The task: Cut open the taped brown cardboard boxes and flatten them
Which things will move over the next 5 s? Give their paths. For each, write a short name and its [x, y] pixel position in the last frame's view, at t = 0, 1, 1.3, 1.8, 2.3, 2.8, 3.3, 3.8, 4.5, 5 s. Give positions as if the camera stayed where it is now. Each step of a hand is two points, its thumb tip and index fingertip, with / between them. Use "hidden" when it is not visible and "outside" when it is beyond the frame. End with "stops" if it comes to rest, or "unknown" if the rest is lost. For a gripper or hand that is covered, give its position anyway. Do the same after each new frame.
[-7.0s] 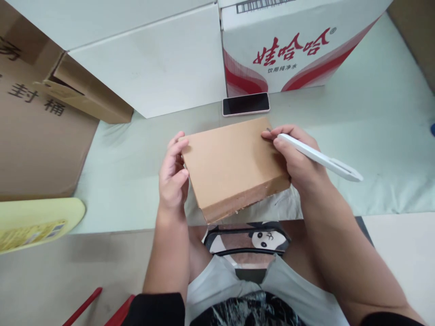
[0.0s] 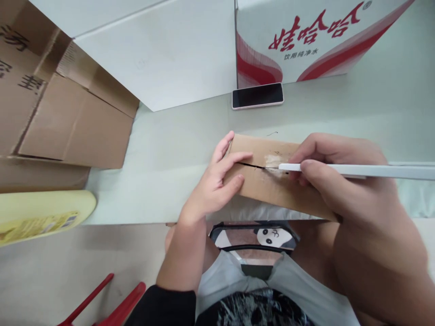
white utility knife: [353, 170] [360, 167] [362, 168] [387, 170] [374, 166] [386, 166] [391, 170] [389, 167] [384, 168] [379, 168]
right hand: [298, 166]/[296, 179] [290, 163]/[307, 180] [291, 163]/[311, 179] [321, 164]/[339, 184] [299, 164]/[317, 178] [321, 162]/[336, 181] [331, 162]/[338, 178] [313, 163]/[323, 178] [310, 165]/[320, 179] [304, 158]/[318, 178]

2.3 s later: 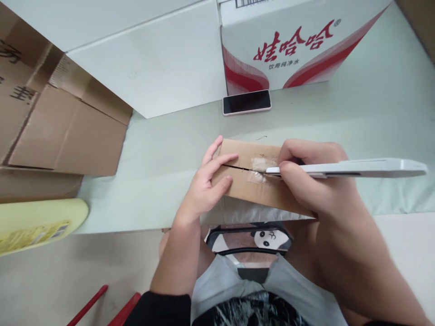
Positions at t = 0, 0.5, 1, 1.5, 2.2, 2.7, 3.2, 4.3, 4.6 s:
white utility knife: [343, 168] [351, 168] [355, 172] [353, 169] [350, 170] [345, 170] [344, 169] [340, 172] [338, 172]
right hand: [281, 167]/[296, 180] [299, 165]/[311, 183] [307, 165]/[313, 180] [292, 166]/[300, 181] [291, 168]/[298, 181] [284, 162]/[296, 180] [283, 162]/[295, 181] [280, 163]/[291, 181] [280, 163]/[289, 180]

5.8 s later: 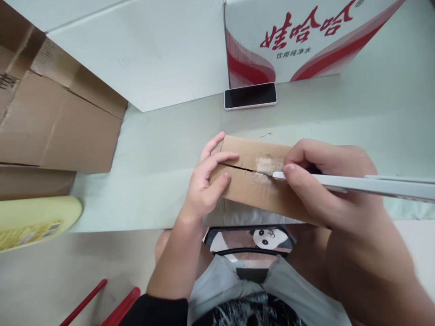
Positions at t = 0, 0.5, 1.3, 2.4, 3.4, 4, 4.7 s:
white utility knife: [353, 184] [364, 183] [364, 183] [363, 183] [360, 186] [352, 188] [338, 186]

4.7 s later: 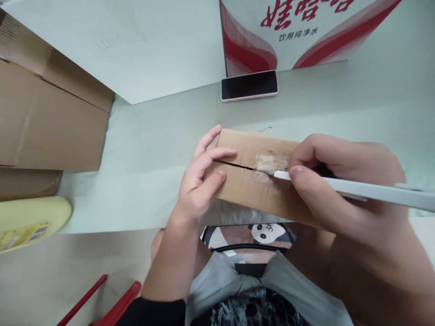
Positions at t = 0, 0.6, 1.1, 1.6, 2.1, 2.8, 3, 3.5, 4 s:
small brown cardboard box: [266, 176] [272, 177] [277, 177] [280, 190] [230, 141] [238, 141] [249, 158] [254, 162] [253, 162]
white utility knife: [355, 189] [397, 175] outside outside [406, 166] [361, 158] hidden [420, 203] [400, 202]
left hand: [227, 172]/[234, 157] [232, 178]/[226, 141] [236, 190]/[235, 163] [248, 218]/[232, 184] [208, 194]/[171, 162] [215, 187]/[180, 164] [224, 191]/[198, 173] [231, 194]/[210, 175] [232, 194]/[211, 174]

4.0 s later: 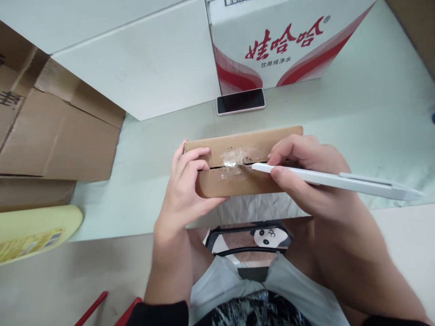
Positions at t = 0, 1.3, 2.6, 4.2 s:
small brown cardboard box: [244, 163] [235, 156] [243, 164] [243, 163]
white utility knife: [334, 180] [336, 160] [347, 178] [349, 173]
left hand: [229, 192]/[210, 174] [217, 191]/[190, 171] [226, 188]/[215, 173] [224, 187]/[212, 171]
right hand: [268, 168]/[276, 175] [292, 145]/[286, 143] [279, 160]/[282, 177] [309, 147]/[291, 174]

